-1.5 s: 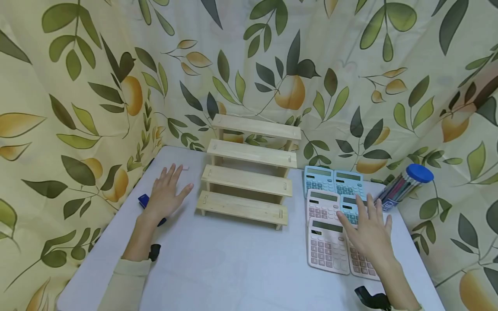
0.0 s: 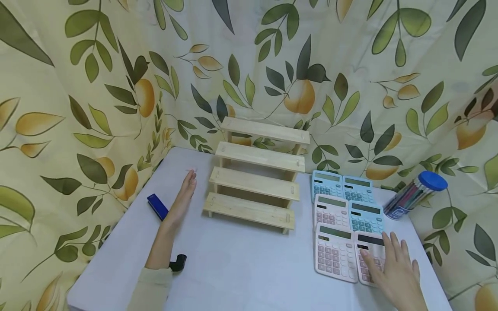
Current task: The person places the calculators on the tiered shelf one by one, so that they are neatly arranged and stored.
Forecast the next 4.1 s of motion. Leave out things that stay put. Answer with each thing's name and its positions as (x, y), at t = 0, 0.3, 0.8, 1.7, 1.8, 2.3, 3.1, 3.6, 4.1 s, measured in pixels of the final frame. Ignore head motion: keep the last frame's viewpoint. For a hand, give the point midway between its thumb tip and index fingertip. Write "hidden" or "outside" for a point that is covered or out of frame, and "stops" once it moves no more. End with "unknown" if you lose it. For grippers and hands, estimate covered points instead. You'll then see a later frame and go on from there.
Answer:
pink calculator: (373, 260) (373, 260) (374, 260) (377, 261) (377, 261) (377, 260) (379, 244) (376, 235) (371, 225)
left hand: (202, 174) (206, 177) (211, 184) (213, 192) stops
right hand: (383, 241) (380, 249) (374, 258) (377, 262) (376, 261) (378, 260) (379, 244) (376, 236) (371, 228)

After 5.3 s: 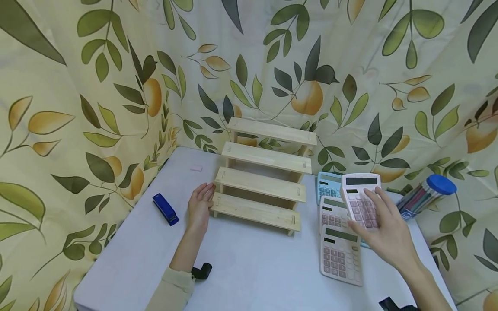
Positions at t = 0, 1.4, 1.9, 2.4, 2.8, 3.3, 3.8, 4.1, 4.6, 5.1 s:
pink calculator: (363, 201) (338, 172) (328, 164) (318, 154) (311, 148) (298, 139) (289, 134) (284, 132) (274, 130) (267, 125)
right hand: (366, 206) (340, 177) (332, 169) (322, 159) (314, 151) (303, 144) (293, 137) (288, 135) (278, 133) (270, 128)

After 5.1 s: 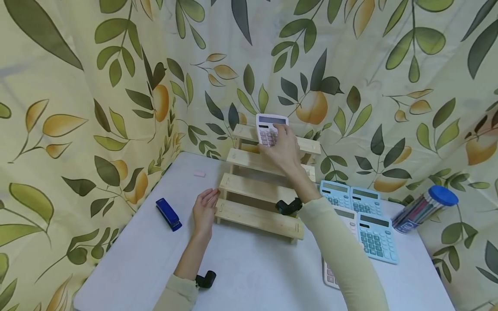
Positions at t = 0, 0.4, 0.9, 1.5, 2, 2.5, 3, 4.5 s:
pink calculator: (272, 132) (269, 131) (266, 131) (261, 129) stops
right hand: (276, 136) (270, 133) (266, 134) (260, 132) (259, 131) (261, 132) (274, 138) (327, 196)

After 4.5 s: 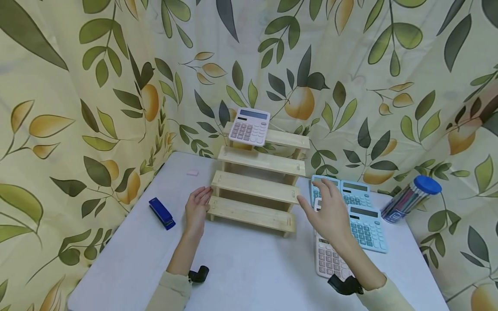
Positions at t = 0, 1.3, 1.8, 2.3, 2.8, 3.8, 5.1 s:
pink calculator: (332, 255) (332, 255) (333, 253) (333, 253) (332, 253) (331, 250) (330, 218)
right hand: (315, 190) (336, 236) (333, 248) (329, 250) (332, 250) (332, 248) (332, 217)

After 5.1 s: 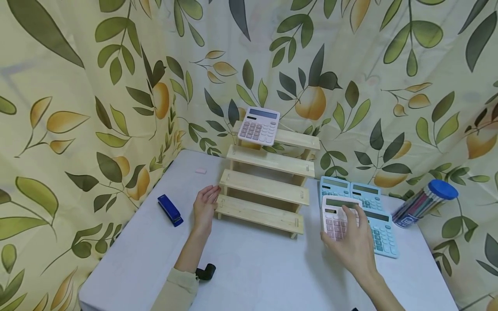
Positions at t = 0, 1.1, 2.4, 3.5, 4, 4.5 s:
pink calculator: (342, 221) (342, 194) (334, 169) (317, 143) (314, 137) (307, 133)
right hand: (341, 219) (342, 194) (333, 170) (318, 144) (314, 138) (307, 134)

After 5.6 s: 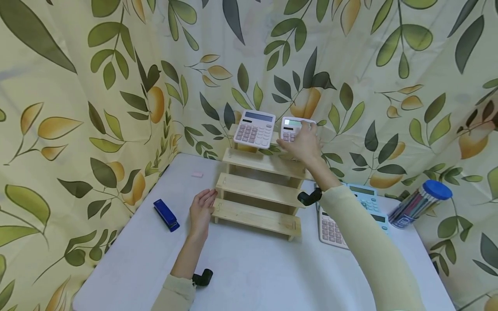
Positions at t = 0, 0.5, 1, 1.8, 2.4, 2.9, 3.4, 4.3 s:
right hand: (300, 131) (302, 130) (303, 130) (326, 141) (338, 162) (345, 185) (346, 203) (341, 216)

